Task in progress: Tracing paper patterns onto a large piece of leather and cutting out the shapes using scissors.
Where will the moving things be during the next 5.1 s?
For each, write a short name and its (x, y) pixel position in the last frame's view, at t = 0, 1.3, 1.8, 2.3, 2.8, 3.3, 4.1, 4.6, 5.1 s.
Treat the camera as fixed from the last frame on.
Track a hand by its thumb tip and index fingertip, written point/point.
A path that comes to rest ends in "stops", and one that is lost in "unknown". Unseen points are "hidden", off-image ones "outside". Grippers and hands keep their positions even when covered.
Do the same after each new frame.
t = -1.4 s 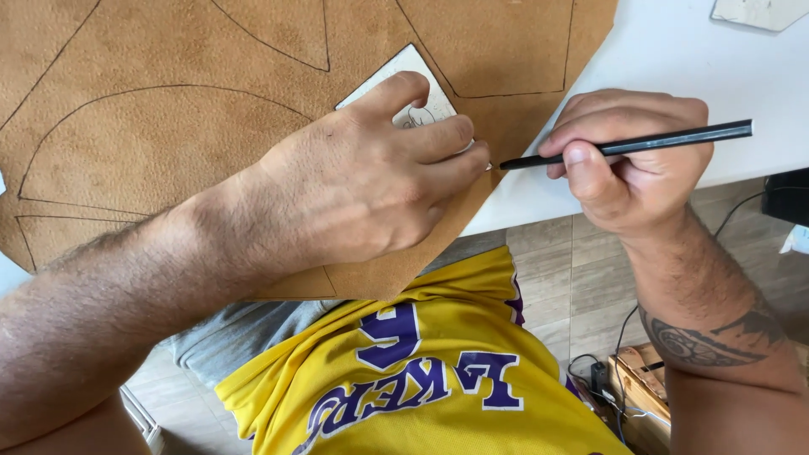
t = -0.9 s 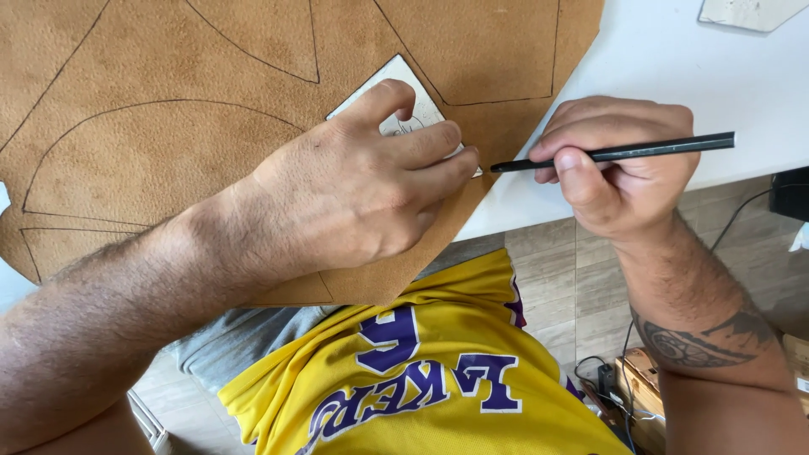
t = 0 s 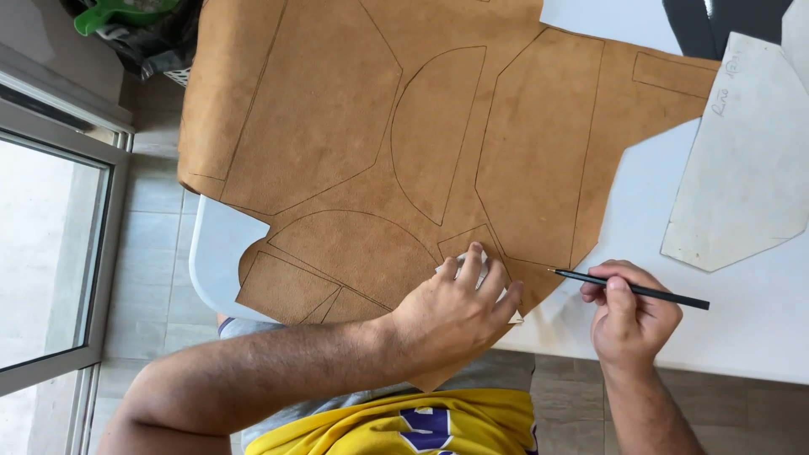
large tan leather hide: (411, 145) (415, 146) (392, 156) (395, 170) (396, 181) (392, 180) (362, 156) stops
black pen: (629, 288) (630, 284) (642, 253) (585, 132) (778, 310) (721, 108) (461, 71) (489, 77) (492, 105)
small four-sided cardboard template: (478, 288) (401, 97) (401, 97) (401, 97) (401, 97) (401, 97) (392, 86) (396, 101) (398, 102)
large white angular paper pattern: (742, 158) (742, 158) (742, 158) (742, 158) (762, 257) (769, 90) hidden hidden hidden
left hand: (505, 312)/(512, 278) (409, 5)/outside (402, 73)/(364, 10) (400, 135)/(353, 50) (395, 131)/(357, 63) (392, 135)/(360, 63) (380, 124)/(365, 92) (410, 193)/(408, 121) (427, 188)/(427, 113)
right hand: (614, 279)/(595, 274) (616, 272)/(594, 269) (625, 243)/(608, 230) (563, 126)/(540, 124) (741, 299)/(751, 296) (674, 120)/(677, 116) (437, 86)/(430, 76) (474, 78)/(469, 64) (464, 97)/(467, 99)

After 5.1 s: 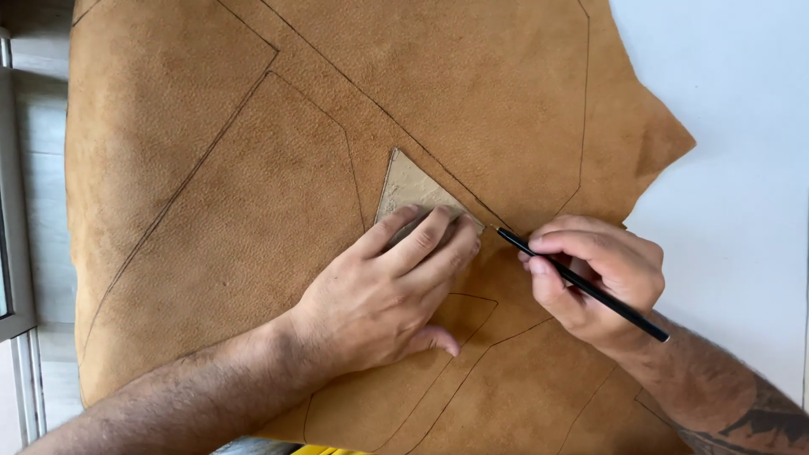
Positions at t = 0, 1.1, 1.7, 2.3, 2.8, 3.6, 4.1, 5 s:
black pen: (580, 283) (539, 269) (503, 238) (472, 210) (459, 198) (480, 139) (474, 140) (439, 208)
small four-sided cardboard template: (423, 206) (411, 204) (406, 215) (406, 218) (404, 217) (405, 204) (401, 207) (419, 205)
left hand: (464, 359)/(469, 241) (426, 272)/(456, 227) (386, 234)/(410, 196) (390, 239)/(409, 200) (396, 241)/(406, 206) (416, 267)/(426, 221) (418, 284)/(423, 217) (462, 346)/(435, 250)
right hand: (535, 250)/(536, 245) (493, 230)/(495, 229) (455, 201)/(458, 200) (420, 173)/(425, 172) (406, 162)/(414, 160) (408, 136)/(415, 134) (402, 142)/(409, 140) (375, 218)/(381, 212)

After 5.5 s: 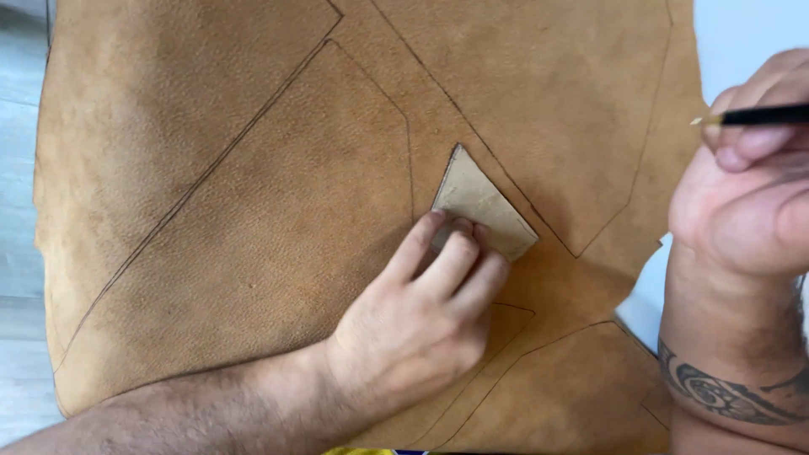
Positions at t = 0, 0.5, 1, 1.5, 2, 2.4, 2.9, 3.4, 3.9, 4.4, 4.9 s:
black pen: (765, 115) (596, 342) (590, 324) (529, 283) (546, 280) (608, 328) (597, 326) (653, 232) (680, 231) (672, 234) (679, 323)
small four-sided cardboard template: (480, 209) (463, 193) (475, 197) (469, 188) (469, 190) (477, 185) (463, 182) (457, 180) (448, 173) (443, 174) (425, 189)
left hand: (480, 299)/(483, 262) (484, 261)/(460, 265) (480, 245)/(454, 253) (468, 227)/(463, 230) (460, 225)/(466, 228) (493, 261)/(478, 244) (507, 258)/(480, 273) (511, 246)/(507, 250) (531, 246)/(534, 236) (525, 246)/(534, 235) (513, 321)/(558, 236)
right hand: (794, 119)/(740, 121) (529, 319)/(526, 309) (521, 305)/(516, 299) (456, 265)/(460, 258) (479, 266)/(477, 254) (534, 308)/(527, 300) (530, 308)/(524, 299) (567, 240)/(559, 244) (603, 229)/(586, 227) (587, 223)/(573, 229) (644, 359)/(626, 360)

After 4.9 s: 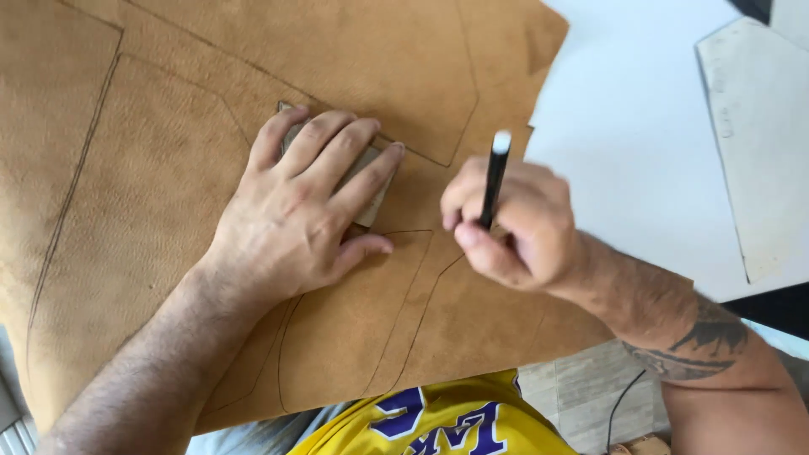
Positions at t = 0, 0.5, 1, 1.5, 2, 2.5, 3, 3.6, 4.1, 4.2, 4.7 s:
large tan leather hide: (291, 196) (291, 196) (291, 196) (296, 214) (385, 121) (382, 180) (382, 180) (376, 196) (375, 212) (366, 220) (382, 234)
black pen: (494, 183) (575, 338) outside outside outside outside outside outside outside hidden hidden
small four-sided cardboard template: (348, 171) (339, 225) (536, 147) (779, 50) (779, 50) (779, 50) (779, 50) (779, 50) hidden hidden hidden
red-handled scissors: hidden outside outside outside outside outside (797, 321) outside outside (533, 447) (530, 445)
left hand: (396, 243)/(392, 152) (414, 273)/(422, 225) outside (484, 353)/(462, 249) (533, 154)/(530, 73) (413, 435)/(388, 397) outside/(320, 453) (468, 392)/(468, 429) (499, 395)/(482, 440) (499, 391)/(482, 436) (505, 381)/(497, 415)
right hand: (462, 222)/(471, 235) (523, 338)/(517, 335) (529, 405)/(526, 391) (796, 158)/outside (798, 167)/outside unknown

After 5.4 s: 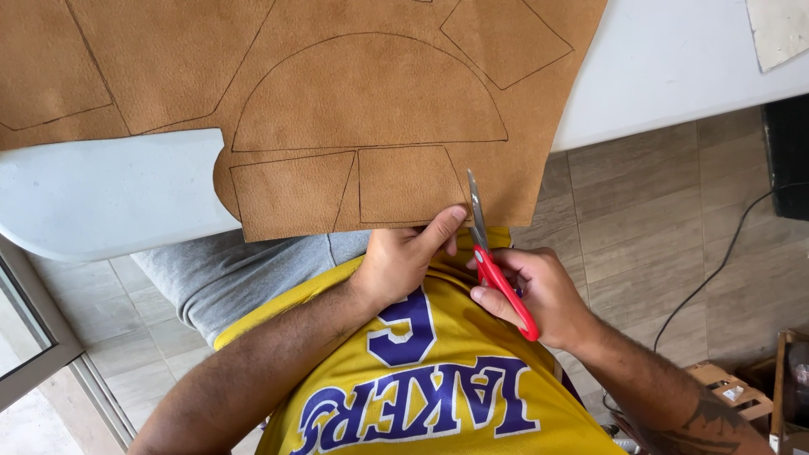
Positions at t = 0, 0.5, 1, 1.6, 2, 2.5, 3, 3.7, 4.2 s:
large tan leather hide: (322, 88) (321, 89) (323, 94) (320, 92) (325, 99) (324, 99) (326, 102) stops
red-handled scissors: (490, 263) (489, 263) (488, 267) (486, 265) (486, 258) (482, 256) (479, 250) (480, 242) (479, 241)
right hand: (470, 294)/(478, 286) (470, 291)/(476, 284) (472, 288)/(475, 280) (472, 292)/(474, 281) (467, 282)/(470, 274) (468, 280)/(471, 277) (461, 274)/(466, 267) stops

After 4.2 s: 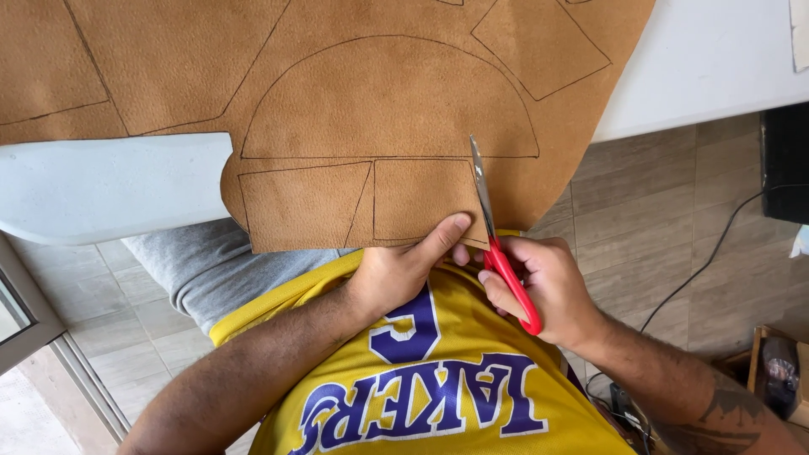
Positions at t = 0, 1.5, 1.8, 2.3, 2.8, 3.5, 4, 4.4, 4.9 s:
large tan leather hide: (341, 96) (349, 101) (347, 105) (353, 100) (360, 103) (358, 109) (353, 112) (352, 112) (368, 108)
red-handled scissors: (496, 246) (495, 236) (494, 248) (487, 245) (488, 240) (511, 231) (515, 218) stops
left hand: (472, 217)/(471, 255) (473, 235)/(469, 272) (470, 239)/(461, 285) (416, 239)/(416, 243) (412, 243)/(430, 254) (408, 244)/(416, 274) (398, 244)/(400, 287) (395, 242)/(396, 288) (396, 248)/(399, 229)
right hand: (481, 279)/(480, 272) (479, 272)/(482, 271) (482, 294)/(481, 281) (490, 296)/(491, 288) (474, 288)/(480, 277) (520, 267)/(538, 263) (536, 242)/(572, 229) (538, 244)/(580, 224) (539, 248)/(573, 223)

